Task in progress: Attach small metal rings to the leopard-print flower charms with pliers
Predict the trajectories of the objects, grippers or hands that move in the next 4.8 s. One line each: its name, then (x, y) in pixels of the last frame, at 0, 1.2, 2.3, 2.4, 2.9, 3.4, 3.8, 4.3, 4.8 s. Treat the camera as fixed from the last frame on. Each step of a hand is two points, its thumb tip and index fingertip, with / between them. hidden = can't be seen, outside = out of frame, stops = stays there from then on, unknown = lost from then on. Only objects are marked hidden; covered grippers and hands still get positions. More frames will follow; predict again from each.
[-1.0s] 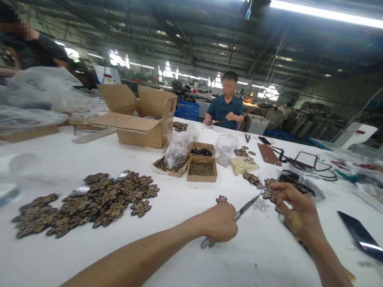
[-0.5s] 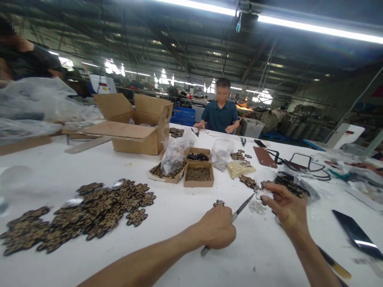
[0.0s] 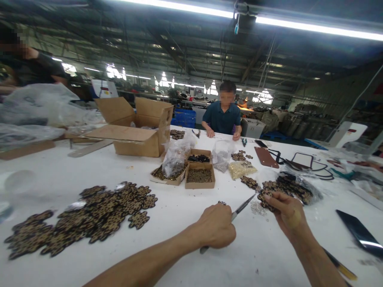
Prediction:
grey-handled round-nose pliers: (234, 214) (234, 211) (231, 208) (232, 208) (229, 209) (230, 213) (230, 215) (225, 225) (205, 244)
leopard-print flower charm: (269, 201) (269, 202) (266, 217) (263, 219) (260, 220) (261, 221) (262, 223) (261, 219) (253, 218)
left hand: (225, 229)/(227, 226) (225, 226)/(226, 219) (219, 220)/(221, 205) (219, 217)/(222, 203) (217, 222)/(221, 209) (219, 230)/(223, 216) (216, 235)/(225, 225) (214, 238)/(219, 236) (240, 219)/(237, 214)
right hand: (266, 197)/(267, 195) (267, 198)/(267, 195) (259, 207)/(258, 203) (256, 209)/(256, 206) (255, 211)/(254, 207) (256, 213)/(255, 208) (257, 215)/(256, 210) (259, 214)/(256, 208) (256, 213)/(253, 205)

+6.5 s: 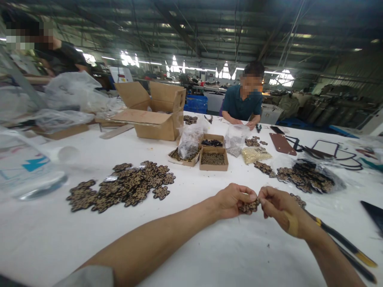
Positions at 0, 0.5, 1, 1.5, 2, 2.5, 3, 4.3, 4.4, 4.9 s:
leopard-print flower charm: (249, 206) (253, 217) (253, 219) (251, 210) (247, 206) (246, 206) (247, 206) (244, 204) (244, 205) (247, 206)
left hand: (259, 200)/(256, 199) (262, 218)/(262, 216) (263, 220)/(259, 220) (260, 206)/(257, 207) (253, 200)/(251, 201) (254, 201)/(251, 202) (254, 202)/(251, 203) (255, 200)/(251, 200) (255, 200)/(251, 201) (256, 201)/(254, 202)
right hand: (259, 201)/(261, 206) (270, 223)/(273, 223) (273, 222)/(275, 223) (286, 196)/(287, 199) (284, 202)/(284, 203) (284, 202)/(283, 202) (285, 204)/(285, 205) (259, 196)/(260, 200) (259, 197)/(259, 200) (256, 198)/(258, 202)

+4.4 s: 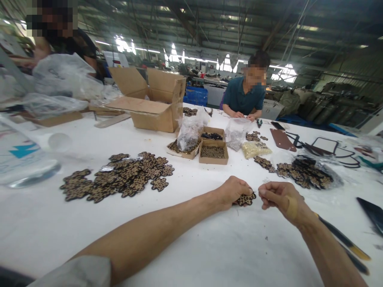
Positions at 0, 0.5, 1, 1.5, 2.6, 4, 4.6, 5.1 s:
yellow and black pliers: (332, 231) (332, 231) (332, 231) (332, 231) (332, 231) (320, 223) (304, 194) (280, 195)
leopard-print flower charm: (244, 199) (247, 200) (249, 202) (251, 204) (250, 204) (241, 191) (233, 183) (232, 182)
left hand: (256, 195)/(252, 195) (256, 195)/(254, 196) (255, 195)/(253, 197) (261, 199)/(259, 199) (258, 201)/(257, 202) (250, 188)/(247, 188) (241, 180)/(238, 179) (238, 175)/(235, 174)
right hand: (260, 191)/(259, 195) (257, 192)/(258, 196) (257, 192)/(257, 195) (263, 197)/(262, 199) (265, 202)/(268, 206) (308, 217)/(318, 209) (305, 185)/(297, 187) (274, 193)/(266, 184)

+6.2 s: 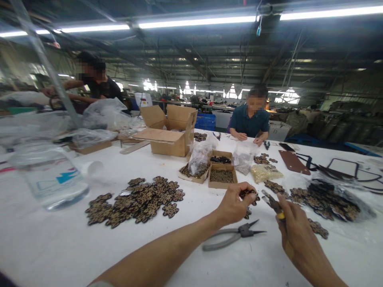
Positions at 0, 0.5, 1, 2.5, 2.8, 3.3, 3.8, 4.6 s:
yellow and black pliers: (281, 216) (279, 215) (281, 215) (284, 217) (285, 218) (286, 219) (285, 217) (289, 217)
leopard-print flower charm: (248, 196) (249, 196) (250, 198) (255, 200) (256, 201) (256, 203) (257, 202) hidden
left hand: (257, 197)/(258, 198) (260, 198)/(261, 200) (260, 199)/(261, 201) (262, 206)/(264, 204) (261, 206)/(264, 205) (263, 207)/(265, 207) (263, 206)/(266, 206) (265, 215)/(272, 214)
right hand: (282, 220)/(280, 195) (280, 219)/(277, 196) (282, 218)/(281, 195) (286, 221)/(282, 200) (288, 223)/(282, 204) (290, 226)/(285, 208) (284, 218)/(282, 201) (277, 214)/(275, 214)

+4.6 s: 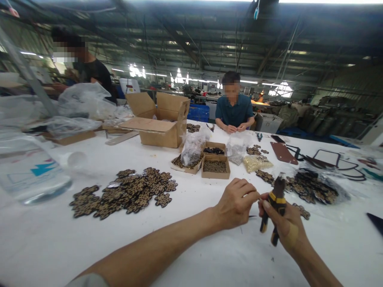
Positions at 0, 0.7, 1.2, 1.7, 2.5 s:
left hand: (255, 202)/(260, 201) (257, 208)/(260, 207) (256, 212)/(258, 209) (257, 207)/(258, 206) (252, 194)/(255, 191)
right hand: (265, 201)/(263, 201) (263, 204)/(266, 206) (267, 205)/(268, 204) (261, 206)/(264, 205) (274, 204)/(273, 187)

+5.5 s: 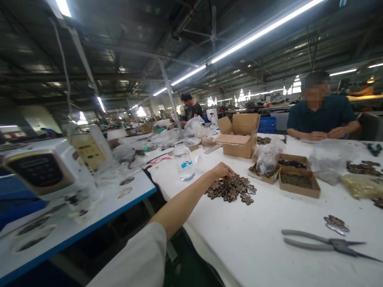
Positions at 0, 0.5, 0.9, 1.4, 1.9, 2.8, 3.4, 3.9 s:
leopard-print flower charm: (336, 225) (336, 225) (336, 225) (346, 211) (343, 204) (326, 195) (363, 203) (362, 205)
left hand: (234, 177)/(236, 175) (229, 167)/(227, 168) (256, 170)/(257, 169) (349, 218)/(334, 207) (345, 212)/(331, 199) (338, 204)/(330, 191) (382, 214)/(379, 207) outside

